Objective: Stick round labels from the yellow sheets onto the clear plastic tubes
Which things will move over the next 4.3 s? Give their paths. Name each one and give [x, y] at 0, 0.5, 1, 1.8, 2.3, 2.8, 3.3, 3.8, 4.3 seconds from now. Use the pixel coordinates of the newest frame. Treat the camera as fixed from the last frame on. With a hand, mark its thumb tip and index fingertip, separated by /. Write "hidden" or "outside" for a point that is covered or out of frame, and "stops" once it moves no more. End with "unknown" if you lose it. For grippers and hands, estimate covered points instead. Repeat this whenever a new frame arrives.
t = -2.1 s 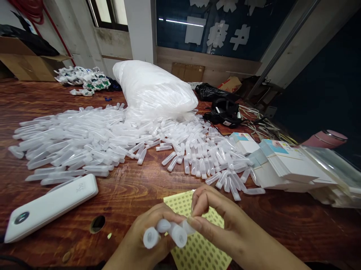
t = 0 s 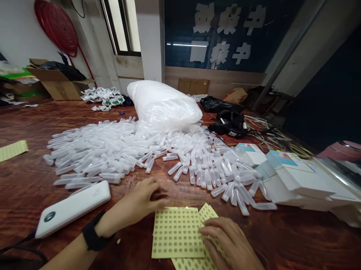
small yellow label sheet: [178, 232] [176, 227] [170, 217] stops
bunch of clear plastic tubes: hidden hidden [178, 233] [178, 231] [176, 227] [177, 231] [178, 237] [173, 176] [172, 168]
left hand: [168, 196]/[167, 196] [176, 166]/[178, 164] [180, 239]/[186, 229] [182, 235]/[186, 227] [181, 232]/[186, 225] [183, 237]/[187, 231] [183, 240]/[187, 236] [179, 181]/[176, 180] [175, 172]/[173, 174]
right hand: [209, 234]/[203, 232] [203, 218]/[197, 213] [181, 206]/[182, 208] [178, 204]/[181, 211] [184, 211]/[192, 220] [181, 218]/[189, 228] [180, 216]/[184, 217] [196, 197]/[194, 199] [184, 204]/[185, 207]

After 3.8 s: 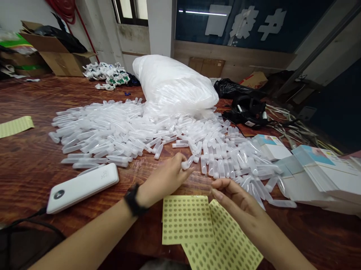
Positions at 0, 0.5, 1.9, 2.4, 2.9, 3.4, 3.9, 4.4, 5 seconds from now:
bunch of clear plastic tubes: [185, 164] [184, 156] [182, 220] [181, 223] [181, 224] [181, 224] [180, 225] [162, 183] [178, 199]
left hand: [192, 170]/[187, 168] [188, 160]/[185, 162] [188, 213]/[188, 225] [191, 216]/[189, 226] [189, 217]/[188, 227] [188, 218]/[186, 229] [188, 220]/[184, 234] [173, 174]/[173, 172] [194, 152]/[190, 147]
right hand: [213, 190]/[209, 190] [196, 194]/[197, 197] [204, 217]/[212, 233] [205, 224]/[206, 234] [215, 230]/[207, 231] [221, 233]/[201, 227] [225, 236]/[202, 221] [209, 214]/[204, 189] [202, 200]/[195, 177]

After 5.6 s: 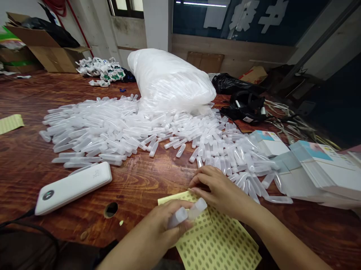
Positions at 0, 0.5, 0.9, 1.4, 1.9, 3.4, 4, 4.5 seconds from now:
bunch of clear plastic tubes: [187, 214] [185, 215] [186, 215] [180, 216] [183, 229] [172, 213] [179, 146] [184, 146]
left hand: [193, 220]/[194, 209] [194, 219]/[188, 224] [192, 221]/[188, 226] [191, 221]/[192, 221] [194, 234]/[196, 232] [186, 219]/[183, 221] [184, 152]/[184, 149] [193, 153]/[185, 153]
right hand: [192, 188]/[193, 190] [190, 187]/[192, 191] [188, 191]/[192, 195] [201, 199]/[206, 211] [203, 217]/[208, 229] [214, 217]/[201, 198] [197, 188]/[196, 187] [199, 186]/[198, 186]

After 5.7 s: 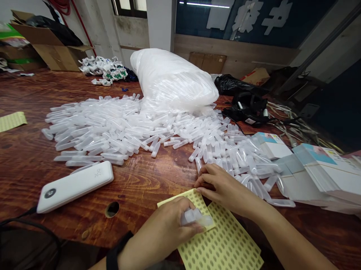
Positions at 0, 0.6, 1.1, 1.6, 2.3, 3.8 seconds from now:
small yellow label sheet: [186, 210] [185, 209] [185, 211] [185, 212] [185, 212] [187, 199]
right hand: [197, 189]/[197, 191] [206, 187]/[199, 191] [205, 192]/[201, 194] [201, 192]/[202, 193] [198, 189]/[202, 193] [220, 209]/[221, 219]

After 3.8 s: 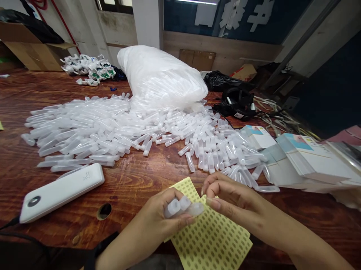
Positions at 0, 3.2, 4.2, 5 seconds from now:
bunch of clear plastic tubes: [182, 208] [219, 167] [216, 234] [196, 230]
left hand: [194, 214]/[184, 213] [247, 180]/[241, 176] [237, 249]/[222, 237] [212, 239]/[206, 235]
right hand: [208, 199]/[210, 209] [329, 210]/[347, 205] [278, 235]/[268, 249] [226, 231]/[219, 205]

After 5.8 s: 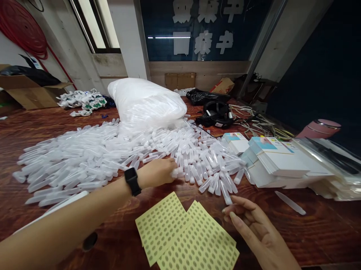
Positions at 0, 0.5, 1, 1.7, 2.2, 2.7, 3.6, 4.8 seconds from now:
bunch of clear plastic tubes: [177, 173] [169, 229] [168, 242] [164, 243] [166, 243] [164, 250] stops
left hand: [183, 177]/[178, 176] [179, 210]/[182, 226] [175, 217]/[185, 233] [170, 223]/[175, 243] [170, 220]/[177, 243] [169, 224]/[177, 234] [185, 248]/[177, 260] [174, 227]/[179, 222]
right hand: [233, 214]/[229, 200] [203, 230]/[205, 241] [196, 238]/[194, 247] [202, 249]/[188, 242] [207, 256]/[188, 247] [207, 255]/[196, 240] [200, 266]/[191, 252] [199, 248]/[200, 266]

